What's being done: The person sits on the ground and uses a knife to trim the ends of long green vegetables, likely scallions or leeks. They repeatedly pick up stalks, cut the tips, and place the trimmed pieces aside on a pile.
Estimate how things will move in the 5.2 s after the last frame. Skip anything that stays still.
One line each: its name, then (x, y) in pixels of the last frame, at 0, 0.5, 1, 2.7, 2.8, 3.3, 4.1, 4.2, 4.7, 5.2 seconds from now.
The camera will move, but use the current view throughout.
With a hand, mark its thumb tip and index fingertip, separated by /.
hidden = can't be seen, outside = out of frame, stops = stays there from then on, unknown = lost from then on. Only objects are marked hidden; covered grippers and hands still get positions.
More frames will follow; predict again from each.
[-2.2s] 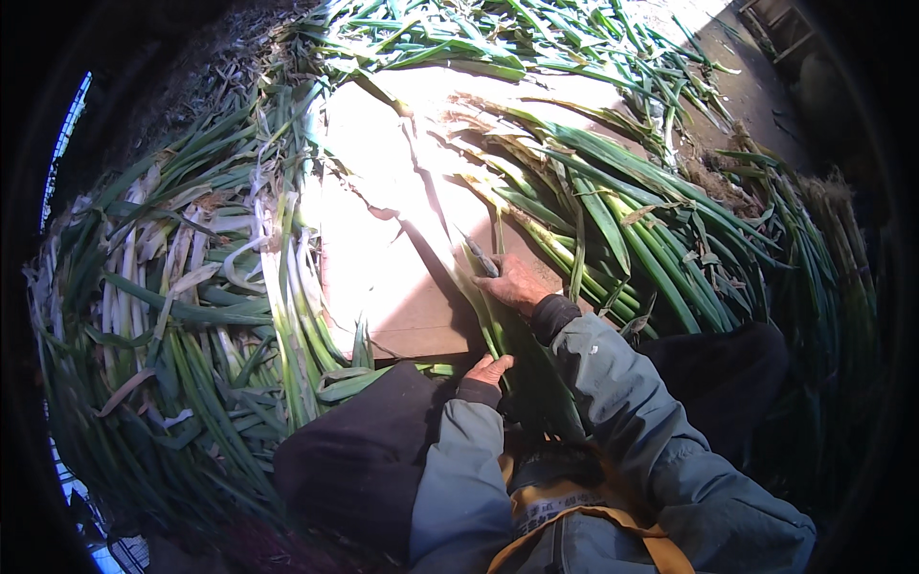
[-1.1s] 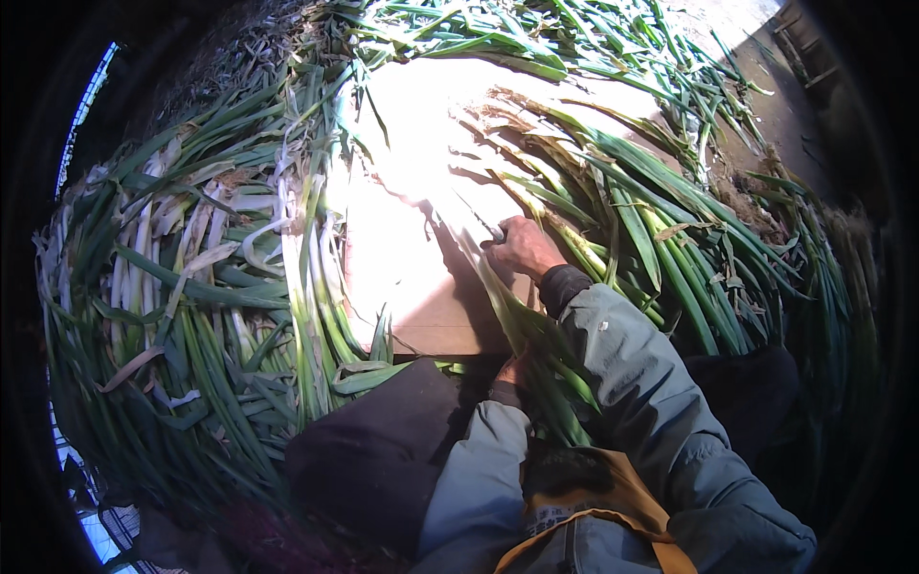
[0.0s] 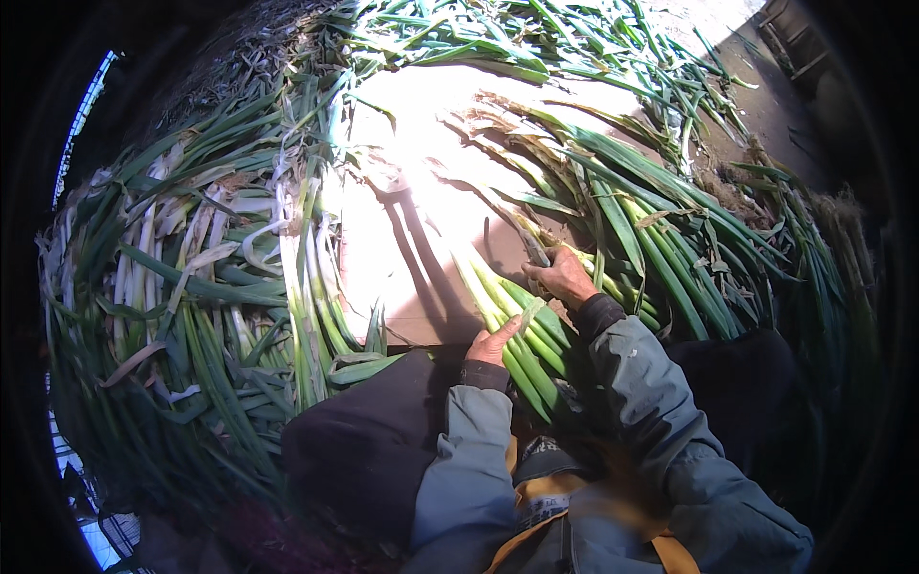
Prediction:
small knife: (533, 247) (538, 231) (569, 245) (546, 285) (548, 286) (544, 285) (520, 370) (531, 361) (584, 356) (554, 367)
small bunch of scallions: (488, 298) (318, 237) (49, 199) (296, 295) stops
single long scallion: (582, 263) (582, 263) (582, 263) (547, 304) (545, 307) (523, 317) (488, 329) (502, 328) (519, 315) (507, 315)
left hand: (515, 319)/(518, 310) (353, 259)/(349, 228) (53, 222)/(53, 207) (401, 323)/(393, 322) (431, 334)/(421, 335) (549, 328)/(547, 323) (486, 283)/(487, 271) (496, 301)/(494, 292) (535, 345)/(515, 344) (521, 334)/(519, 333)
right hand: (524, 264)/(538, 268) (554, 269)/(564, 251) (567, 271)/(581, 251) (558, 319)/(569, 292) (563, 317)/(575, 292) (540, 320)/(554, 306) (518, 395)/(537, 379) (525, 385)/(546, 376) (580, 385)/(598, 375) (561, 394)/(578, 387)

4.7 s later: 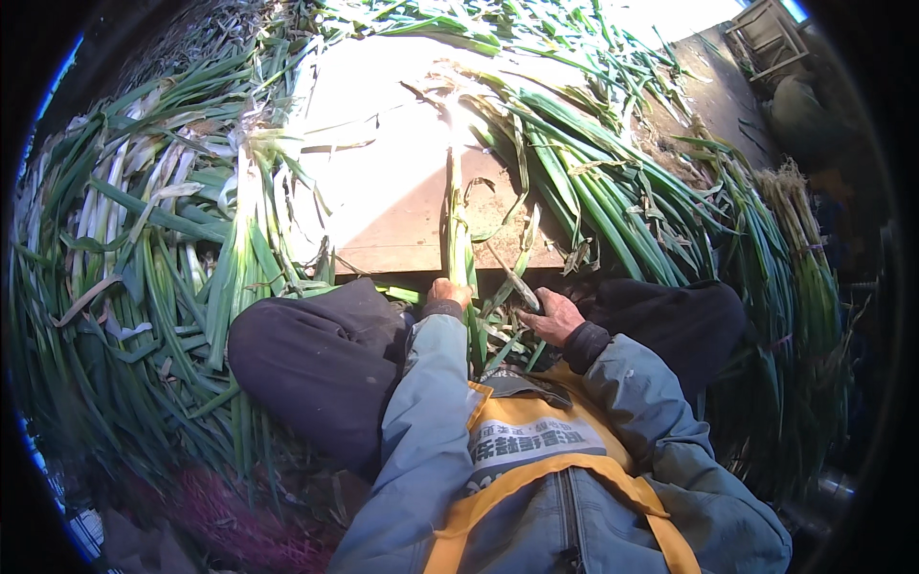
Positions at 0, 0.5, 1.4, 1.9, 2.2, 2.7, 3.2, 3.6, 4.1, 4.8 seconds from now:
small knife: (520, 287) (490, 297) (472, 253) (470, 230) (450, 216) (462, 185) (451, 142) (465, 175) (468, 204) (553, 119)
single long scallion: (457, 258) (445, 259) (439, 249) (447, 243) (447, 252) (458, 251) (460, 256) (464, 257) (461, 254) (259, 193)
left hand: (473, 287)/(454, 289) (459, 278)/(457, 278) (452, 280)/(447, 284) (464, 279)/(461, 286) (465, 285)/(459, 290) (474, 290)/(462, 295) (471, 299)/(465, 299) (474, 292)/(472, 291) (466, 287)/(472, 283) (273, 171)/(276, 179)
right hand: (517, 314)/(535, 307) (499, 323)/(516, 318) (472, 275)/(494, 269) (475, 250)/(492, 243) (461, 232)/(478, 229) (463, 202)/(481, 201) (447, 160)/(463, 157) (466, 191)/(482, 192) (472, 226)/(484, 220) (553, 143)/(572, 135)

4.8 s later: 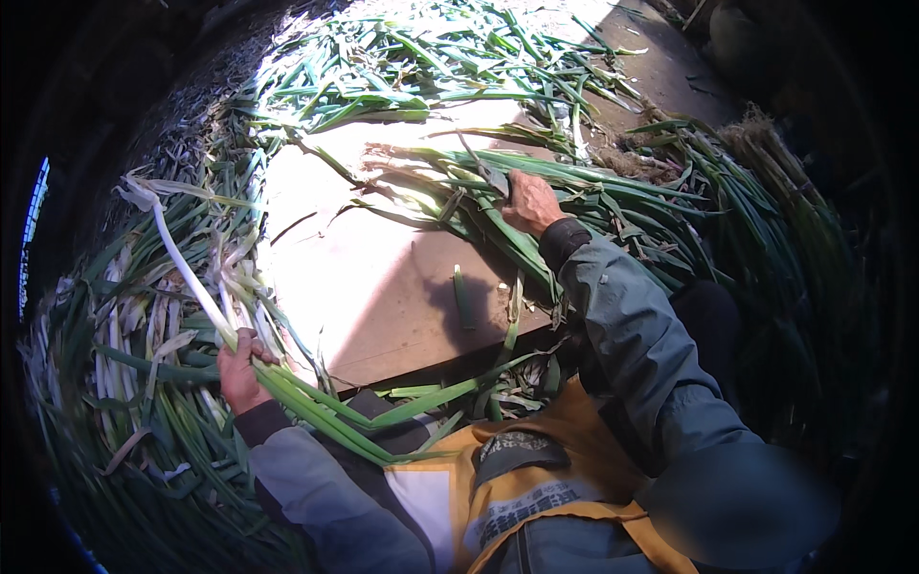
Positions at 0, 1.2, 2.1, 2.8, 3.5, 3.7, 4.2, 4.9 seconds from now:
small knife: (492, 178) (490, 280) (496, 322) (457, 331) (424, 226) (407, 214) (444, 270) (478, 285)
single long scallion: (241, 349) (286, 325) stops
large bunch of scallions: (517, 230) (472, 259) (430, 304) (446, 300) (445, 295) (440, 300) (445, 304) (430, 299)
left hand: (245, 327)/(252, 332) (464, 298)/(461, 295) (426, 352)/(412, 358) (444, 360)/(424, 369) (450, 362)/(439, 381) (451, 363)/(440, 380) (449, 358)/(439, 379) (450, 324)/(424, 332)
right hand: (500, 204)/(517, 187) (483, 314)/(501, 294) (504, 353)/(514, 331) (465, 357)/(485, 346) (423, 246)/(446, 241) (420, 218)/(425, 219) (450, 291)/(471, 285) (484, 308)/(501, 300)

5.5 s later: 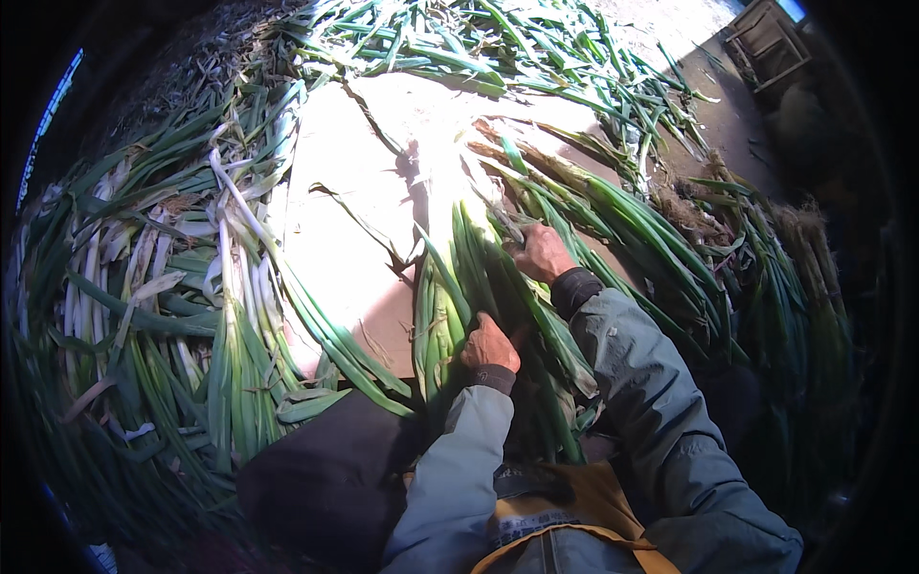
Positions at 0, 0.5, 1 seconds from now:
small knife: (507, 224) (469, 169) (478, 159)
right hand: (507, 250)/(519, 249) (476, 189)/(474, 176) (479, 186)/(478, 178)

